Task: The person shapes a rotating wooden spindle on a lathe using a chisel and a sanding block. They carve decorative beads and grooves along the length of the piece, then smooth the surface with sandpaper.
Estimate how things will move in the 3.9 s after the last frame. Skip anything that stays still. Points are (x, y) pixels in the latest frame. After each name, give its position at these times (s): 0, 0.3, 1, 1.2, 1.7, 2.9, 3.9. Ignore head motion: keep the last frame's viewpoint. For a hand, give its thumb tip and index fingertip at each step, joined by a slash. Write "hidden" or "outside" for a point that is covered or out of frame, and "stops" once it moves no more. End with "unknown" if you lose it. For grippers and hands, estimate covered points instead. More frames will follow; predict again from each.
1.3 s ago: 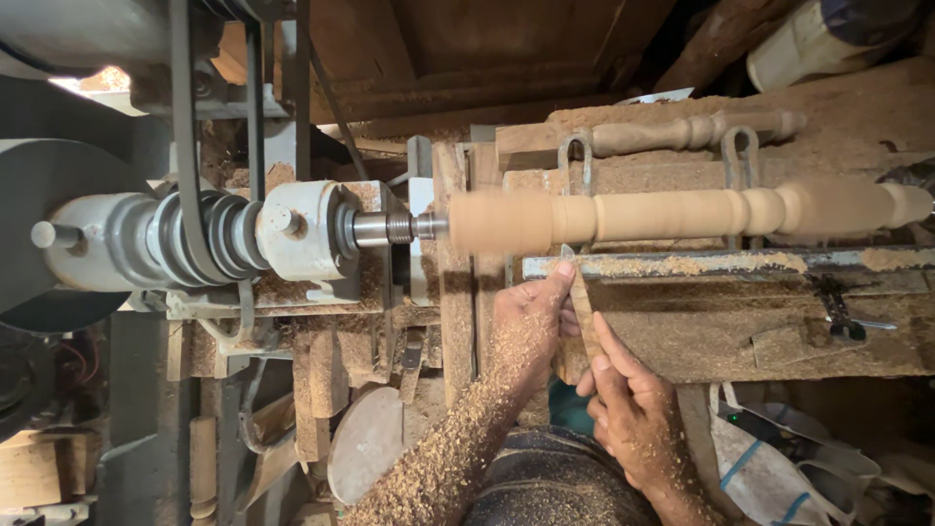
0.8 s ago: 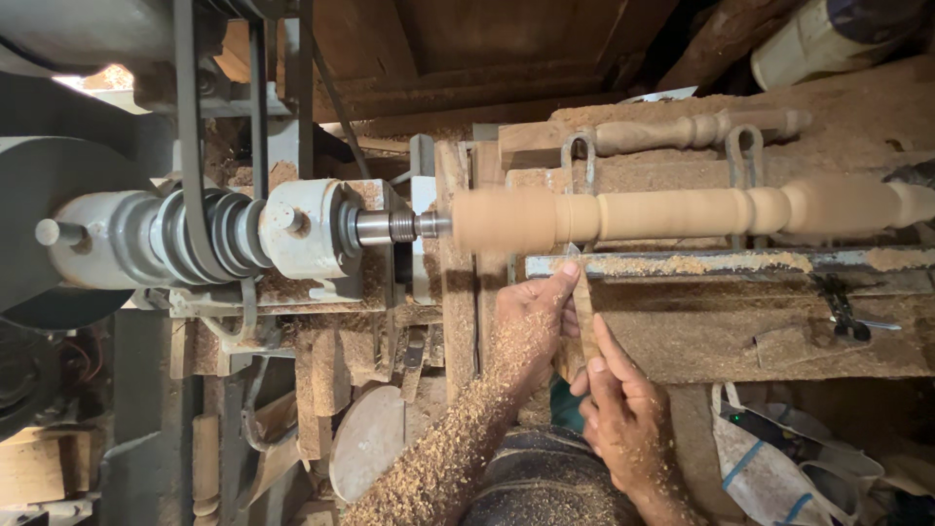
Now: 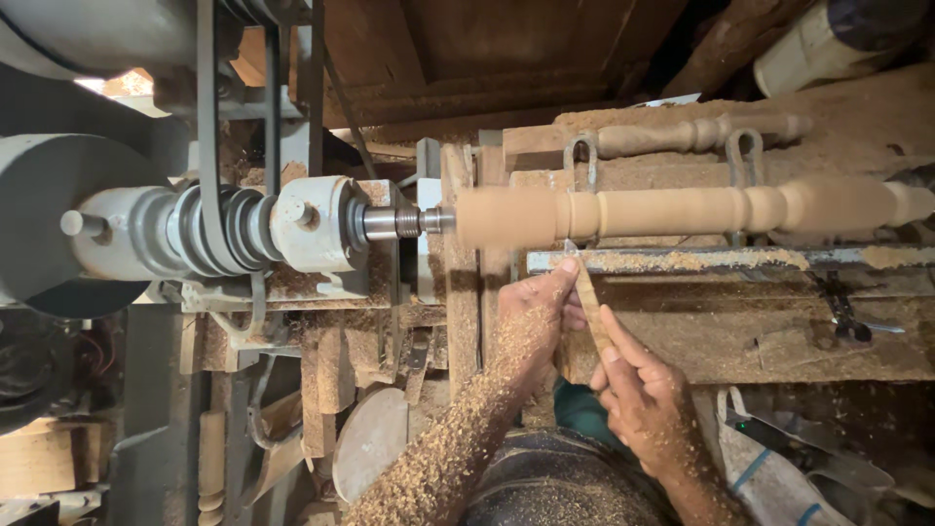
flat metal turning chisel: (590, 307) (586, 307) (579, 308) (578, 306) (575, 306) (550, 291) (602, 302)
left hand: (567, 265)/(584, 291) (564, 265)/(580, 291) (563, 264)/(577, 299) (561, 267)/(576, 298) (563, 272)/(578, 298) (564, 301)/(581, 315) (581, 265)/(599, 292)
right hand: (609, 356)/(604, 315) (599, 357)/(596, 317) (586, 360)/(589, 320) (584, 359)/(588, 318) (576, 360)/(584, 317) (584, 357)/(597, 308) (619, 348)/(617, 305)

